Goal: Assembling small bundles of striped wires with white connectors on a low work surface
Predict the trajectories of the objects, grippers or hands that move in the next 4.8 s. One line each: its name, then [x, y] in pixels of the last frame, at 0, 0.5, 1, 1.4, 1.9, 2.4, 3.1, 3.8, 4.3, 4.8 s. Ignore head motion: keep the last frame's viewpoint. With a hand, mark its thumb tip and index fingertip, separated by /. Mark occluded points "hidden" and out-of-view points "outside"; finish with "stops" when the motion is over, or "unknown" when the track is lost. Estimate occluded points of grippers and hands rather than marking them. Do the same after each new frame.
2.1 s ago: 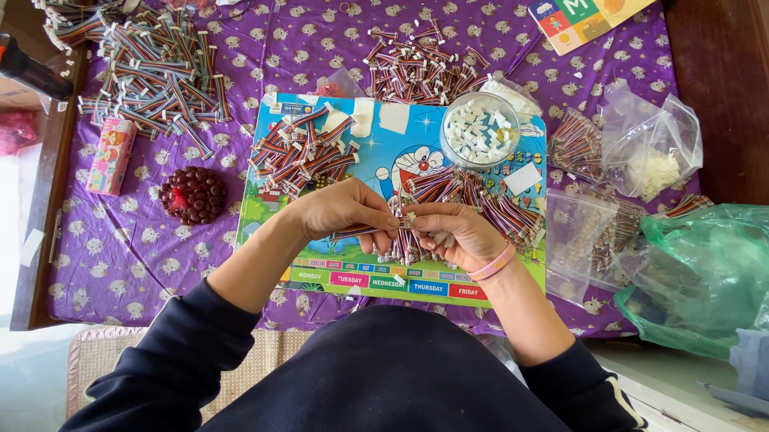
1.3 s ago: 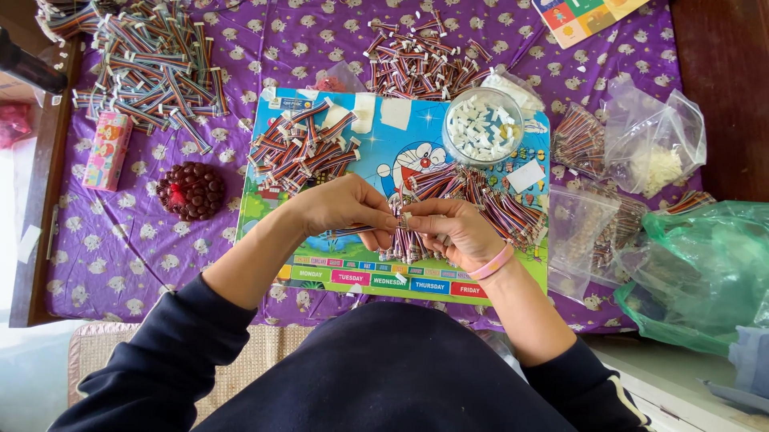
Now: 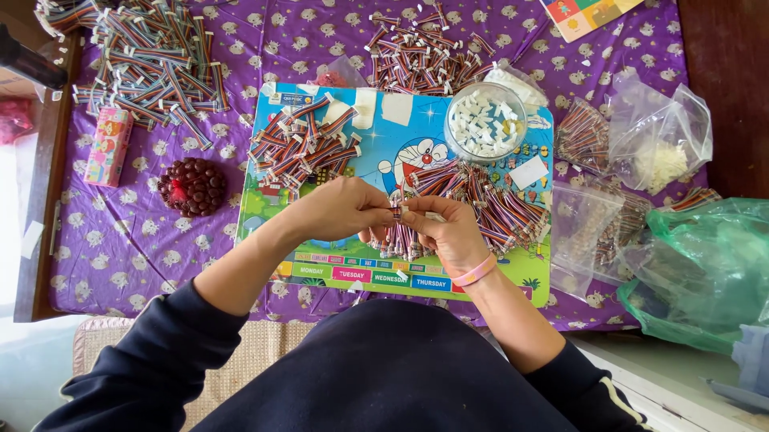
striped wire bundle: hidden hidden [491, 230] [462, 217] [421, 203] [410, 233] [403, 235] [382, 227] [384, 243] [377, 236]
left hand: [387, 215]/[390, 231] [392, 208]/[395, 226] [379, 175]/[383, 161] [450, 222]/[449, 235] [425, 174]/[434, 177] [435, 210]/[432, 228] [423, 215]/[426, 226] [407, 207]/[410, 212] [413, 228]/[418, 234] [408, 216]/[411, 224]
right hand: [402, 216]/[404, 208] [403, 206]/[400, 202] [490, 241]/[499, 229] [478, 216]/[477, 233] [424, 227]/[419, 229] [430, 195]/[422, 193] [430, 192]/[416, 192] [427, 188]/[407, 185] [423, 211]/[408, 199] [415, 215]/[403, 204]

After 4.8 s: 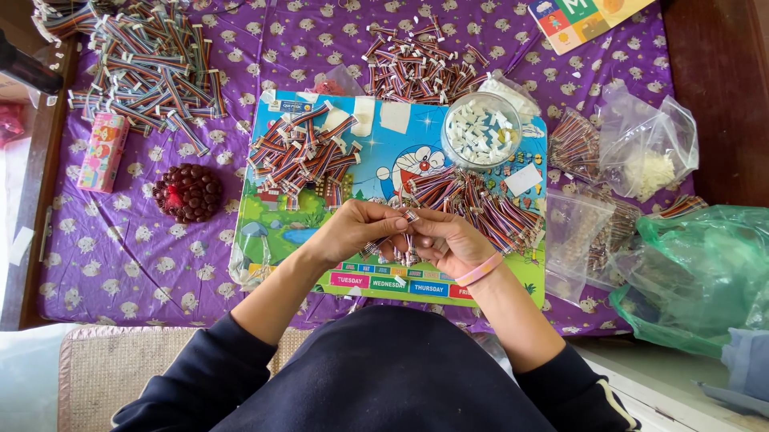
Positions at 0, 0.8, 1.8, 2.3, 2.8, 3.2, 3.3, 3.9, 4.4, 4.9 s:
striped wire bundle: [379, 242] [367, 238] [361, 235] [388, 227] [386, 218] [386, 225] [392, 222] [394, 219] [324, 153] hidden
striped wire bundle: hidden hidden hidden hidden hidden hidden hidden hidden [483, 221] [467, 223]
left hand: [409, 223]/[412, 230] [403, 230]/[407, 236] [399, 232]/[402, 237] [400, 230]/[402, 238] [401, 220]/[405, 234] [398, 213]/[398, 230] [397, 221]/[400, 239] [397, 219]/[397, 230] [345, 166]/[343, 146] [411, 212]/[411, 216]
right hand: [415, 222]/[403, 211] [421, 217]/[410, 210] [418, 229]/[410, 216] [406, 228]/[406, 217] [407, 223]/[407, 212] [406, 225]/[405, 214] [408, 225]/[407, 213] [403, 227]/[403, 216] [481, 226]/[486, 240] [465, 234]/[467, 249]

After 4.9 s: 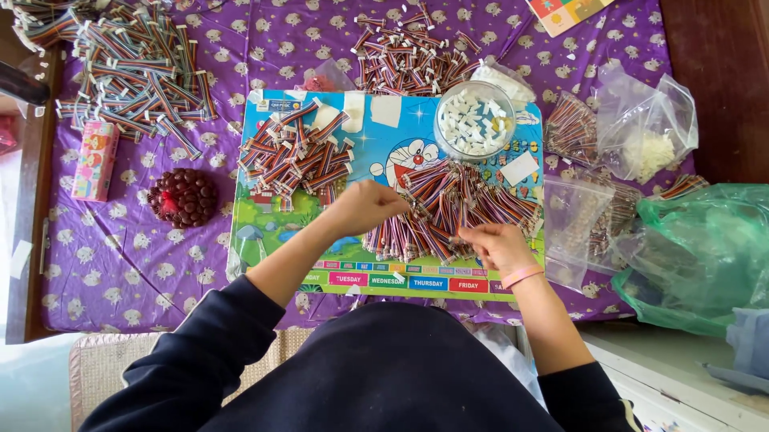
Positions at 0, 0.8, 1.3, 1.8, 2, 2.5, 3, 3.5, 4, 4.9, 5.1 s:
striped wire bundle: [463, 216] [418, 210] [408, 234] [400, 254] [396, 248] [392, 249] [391, 250] [380, 231] [381, 239] [366, 262] [365, 263]
left hand: [405, 209]/[406, 212] [428, 208]/[432, 216] [428, 210]/[434, 217] [422, 226]/[422, 236] [421, 218]/[425, 232] [418, 221]/[421, 234] [418, 220]/[423, 233] [401, 213]/[405, 215] [399, 225]/[402, 224] [400, 244]/[406, 244] [400, 245]/[407, 244]
right hand: [461, 227]/[464, 243] [414, 242]/[423, 251] [427, 198]/[418, 204] [407, 197]/[408, 206] [414, 189]/[409, 206] [419, 200]/[426, 223] [419, 202]/[417, 213] [432, 214]/[408, 202] [409, 211]/[404, 217] [410, 230]/[398, 203] [410, 228]/[405, 215]

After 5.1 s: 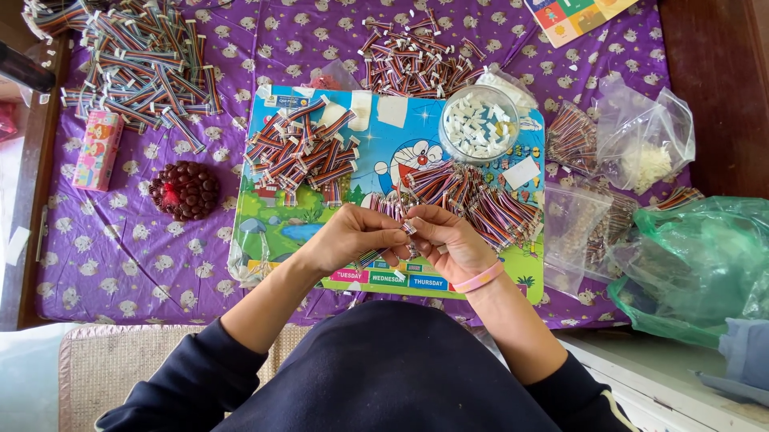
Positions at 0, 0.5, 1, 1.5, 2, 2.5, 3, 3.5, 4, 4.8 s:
striped wire bundle: [371, 254] [367, 247] [368, 247] [360, 244] [357, 241] [358, 242] [390, 222] [395, 218] [395, 218] [401, 207]
left hand: [406, 238]/[413, 238] [402, 233]/[408, 235] [406, 236]/[413, 238] [399, 241]/[404, 242] [397, 239]/[401, 241] [397, 238]/[402, 241] [398, 221]/[402, 231] [397, 216]/[399, 234] [395, 211]/[392, 229] [401, 209]/[390, 213]
right hand: [415, 224]/[410, 212] [416, 228]/[406, 219] [414, 228]/[404, 209] [418, 234]/[409, 223] [416, 234]/[407, 225] [414, 234]/[409, 226] [403, 223]/[405, 217] [406, 220]/[407, 215] [401, 222]/[403, 215] [405, 209]/[405, 204]

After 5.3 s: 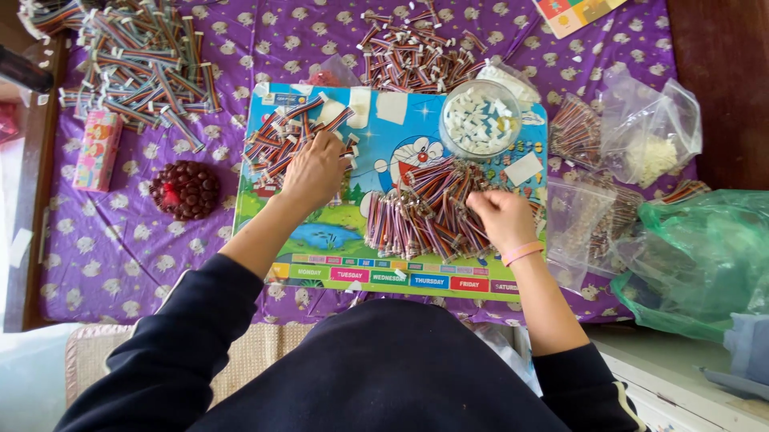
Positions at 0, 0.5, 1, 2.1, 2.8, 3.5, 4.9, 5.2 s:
striped wire bundle: [473, 192] [477, 182] [450, 188] [411, 242] [392, 229] [377, 246] [362, 249] [361, 246]
left hand: [346, 162]/[340, 154] [408, 201]/[407, 208] [442, 203]/[450, 196] [434, 213]/[441, 221] [415, 208]/[419, 222] [413, 228]/[418, 235] [401, 241]/[404, 248] [402, 241]/[404, 248]
right hand: [472, 198]/[474, 206] [484, 184]/[479, 182] [440, 211]/[444, 228] [433, 186]/[417, 194] [438, 216]/[423, 202] [422, 236]/[408, 226] [422, 232]/[412, 222] [420, 235]/[412, 222]

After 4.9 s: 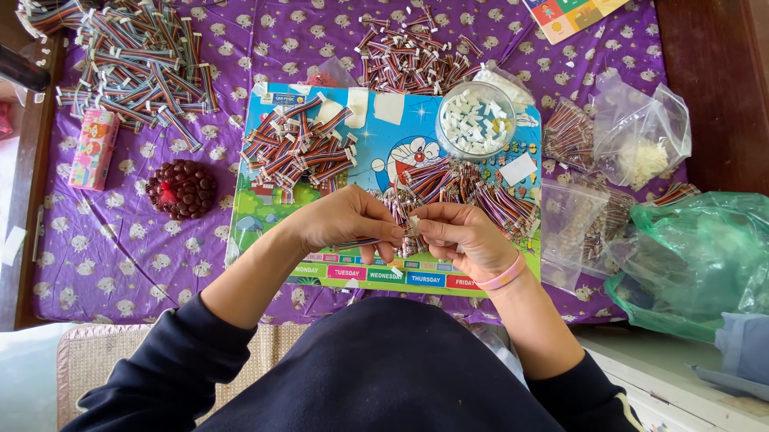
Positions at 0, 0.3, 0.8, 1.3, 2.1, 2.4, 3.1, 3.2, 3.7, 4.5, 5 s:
striped wire bundle: [361, 242] [359, 240] [358, 244] [381, 237] [392, 224] [394, 217] hidden hidden hidden hidden hidden
striped wire bundle: hidden hidden hidden hidden hidden hidden [480, 220] [461, 197] [416, 182] [402, 241] [388, 213]
left hand: [399, 235]/[402, 242] [400, 235]/[402, 242] [396, 240]/[399, 244] [400, 231]/[402, 244] [391, 221]/[393, 237] [393, 219]/[396, 236] [383, 176]/[384, 175] [416, 202]/[416, 207] [431, 202]/[432, 215] [419, 216]/[420, 224] [409, 197]/[414, 203]
right hand: [420, 226]/[410, 217] [418, 229]/[410, 216] [414, 235]/[408, 225] [409, 232]/[408, 224] [402, 226]/[402, 217] [403, 220]/[403, 215] [476, 227]/[488, 235] [470, 213]/[466, 218] [419, 217]/[412, 218] [413, 183]/[403, 194] [430, 209]/[416, 196]

